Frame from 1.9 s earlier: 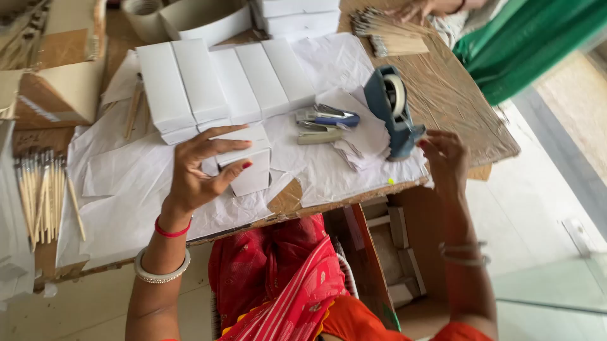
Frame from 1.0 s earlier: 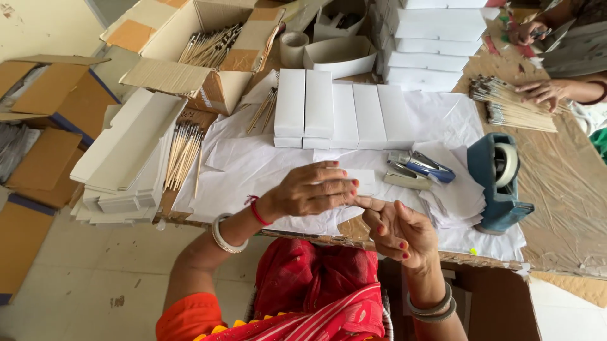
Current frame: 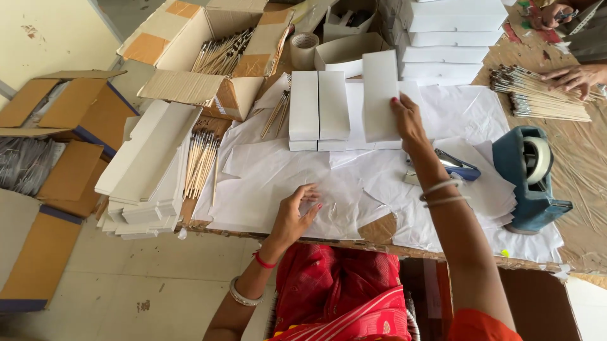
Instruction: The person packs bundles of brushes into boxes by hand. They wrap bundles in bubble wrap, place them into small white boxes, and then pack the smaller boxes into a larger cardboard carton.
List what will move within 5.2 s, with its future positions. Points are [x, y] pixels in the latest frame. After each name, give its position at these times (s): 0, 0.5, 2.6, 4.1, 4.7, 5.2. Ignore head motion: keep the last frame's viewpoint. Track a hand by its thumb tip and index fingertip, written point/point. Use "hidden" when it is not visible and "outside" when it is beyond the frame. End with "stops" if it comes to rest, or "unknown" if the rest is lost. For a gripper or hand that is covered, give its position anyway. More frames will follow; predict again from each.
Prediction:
closed white box: [381, 95] [356, 98] hidden hidden [366, 112] [366, 112]
open white box tray: hidden hidden hidden hidden [463, 318] [519, 335]
bubble wrap sheet: hidden hidden hidden hidden [457, 338] [446, 312]
left hand: [322, 207]/[316, 184] [319, 203]/[318, 195] [488, 271]/[492, 269] [467, 261]/[480, 259] [517, 272]/[518, 268] [561, 314]/[579, 309]
right hand: [393, 103]/[389, 100] [369, 94]/[371, 97] [455, 312]/[452, 315] [445, 280]/[439, 280] [450, 320]/[444, 318] outside

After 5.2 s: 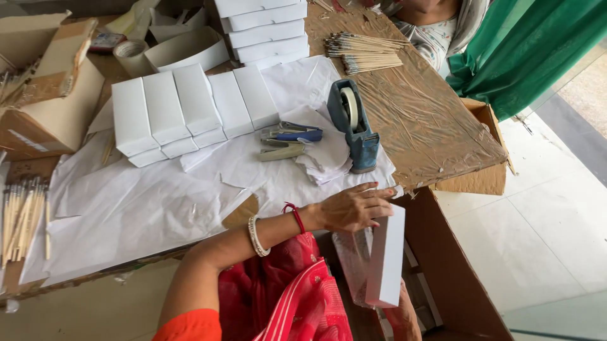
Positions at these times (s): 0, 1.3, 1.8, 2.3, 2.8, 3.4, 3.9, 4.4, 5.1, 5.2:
closed white box: [197, 98] [197, 98] [197, 98] [197, 98] [197, 98] [197, 98] [183, 99] [178, 103] [171, 102] [171, 102]
open white box tray: [386, 256] [139, 200] [139, 200] [178, 185] [180, 175] [181, 189] stops
bubble wrap sheet: [353, 260] [196, 276] [180, 216] [195, 206] [190, 193] [183, 199] stops
left hand: [375, 226]/[387, 216] [181, 290]/[171, 234] [136, 206]/[122, 203] [166, 184]/[165, 188] [174, 197]/[166, 189] [123, 138]/[112, 129] [123, 123]/[110, 111] [114, 124]/[108, 113] [103, 147]/[110, 147] [145, 167]/[152, 166]
right hand: [391, 279]/[386, 270] [242, 267]/[240, 247] [217, 187]/[222, 185] [214, 171]/[214, 177] [217, 188]/[218, 182] [188, 116]/[187, 106] [177, 104]/[185, 85] [176, 102]/[184, 86] [205, 301]/[225, 302] [251, 172]/[256, 174]

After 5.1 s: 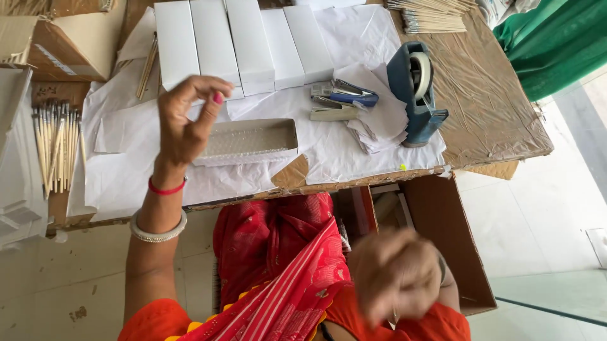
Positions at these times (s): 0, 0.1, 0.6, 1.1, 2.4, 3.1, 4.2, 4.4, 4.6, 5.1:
white paper slip: [375, 104] [375, 104] [367, 86] [400, 116] [244, 137] [260, 136] [256, 132] [257, 130] [258, 128] [223, 138]
small staple box: [321, 92] [321, 92] [321, 92] [321, 92] [321, 92] [319, 92] [251, 137] stops
blue stapler: [353, 94] [353, 94] [353, 94] [353, 94] [353, 94] [353, 94] [349, 80] [352, 84] [346, 91] [336, 94]
left hand: [220, 91]/[225, 91] [263, 123]/[268, 123] [355, 179]/[355, 173] [367, 153]/[365, 125] [209, 138]/[212, 138] [242, 142]/[245, 139] [244, 146]/[238, 136] [246, 147]/[239, 136] [245, 144]/[240, 135] [235, 138]/[235, 140]
right hand: [371, 281]/[381, 282] [377, 152]/[381, 155] [362, 104]/[370, 101] [402, 86]/[404, 88] [277, 133]/[277, 131] [321, 84]/[326, 87] [362, 87]/[364, 78] [361, 97]/[366, 85] [357, 90]/[364, 86] [292, 304]/[284, 300]

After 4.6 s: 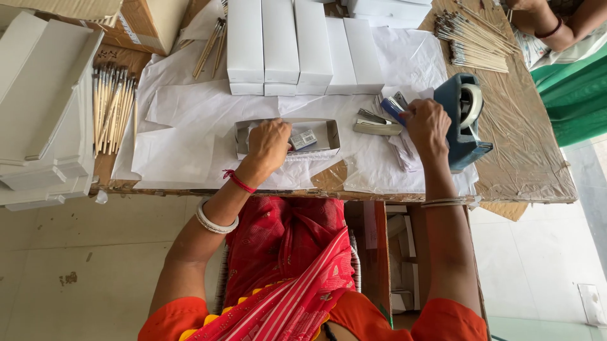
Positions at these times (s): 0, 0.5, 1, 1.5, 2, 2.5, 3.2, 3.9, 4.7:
white paper slip: [308, 132] [275, 136] stops
small bundle of wooden brushes: [113, 109] [113, 109] [113, 109] [113, 109] [123, 114] [122, 112] [129, 115] [129, 98] [187, 122]
left hand: [287, 144]/[284, 134] [280, 137]/[279, 139] [254, 118]/[256, 116] [234, 116]/[231, 110] [149, 97]/[117, 100] [147, 94]/[110, 99] [139, 103]/[122, 106] [127, 99]/[118, 90] [207, 121]/[174, 107]
right hand: [406, 110]/[413, 107] [352, 317]/[345, 312] [328, 148]/[320, 144] [323, 148]/[324, 134] [363, 159]/[364, 155] [364, 156]/[364, 155] [363, 162]/[362, 159] [357, 169]/[356, 163] [353, 171]/[352, 163]

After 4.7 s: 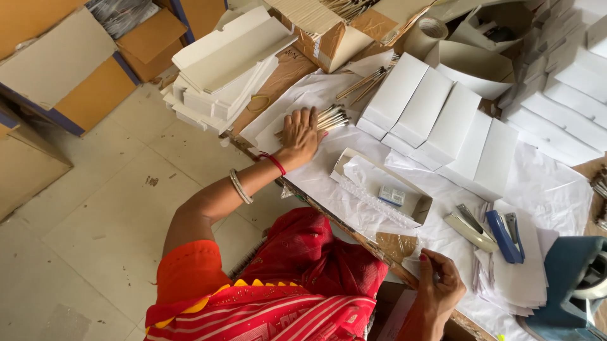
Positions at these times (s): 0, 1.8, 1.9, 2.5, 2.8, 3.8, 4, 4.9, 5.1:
large bundle of wooden brushes: hidden hidden outside outside [434, 12] [492, 260] [488, 259] [456, 215] [384, 135]
right hand: [425, 258]/[428, 251] [424, 267]/[431, 263] [427, 265]/[434, 261] [431, 254]/[438, 251] [445, 221]/[495, 204] [449, 263]/[476, 250] [444, 261]/[459, 252] [402, 227]/[410, 213] [352, 152]/[359, 142]

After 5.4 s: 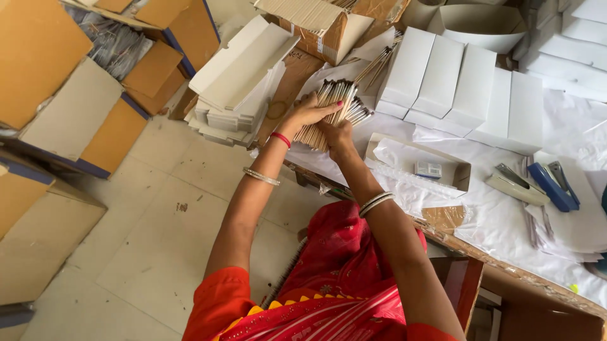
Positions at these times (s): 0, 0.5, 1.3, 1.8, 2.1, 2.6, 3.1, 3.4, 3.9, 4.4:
large bundle of wooden brushes: [327, 114] [337, 109] [394, 299] [405, 316] [410, 314] [412, 312] [413, 314] [411, 319] [410, 307] [432, 328]
few wooden brushes: hidden hidden hidden [381, 295] [367, 281] [381, 284] [382, 281] [382, 285] [428, 85] [497, 118]
left hand: [341, 108]/[318, 98] [309, 80]/[307, 82] [374, 284]/[376, 278] [388, 292]/[387, 296] [377, 272]/[379, 284] [400, 290]/[396, 291] [399, 290]/[389, 293] [400, 296]/[393, 298] [444, 96]/[424, 92] [513, 125]/[490, 128]
right hand: [319, 119]/[323, 121] [334, 112]/[335, 114] [365, 312]/[366, 300] [374, 323]/[373, 313] [381, 320]/[376, 314] [382, 319]/[377, 314] [383, 319]/[374, 315] [380, 322]/[374, 318] [379, 333]/[379, 323] [402, 335]/[398, 331]

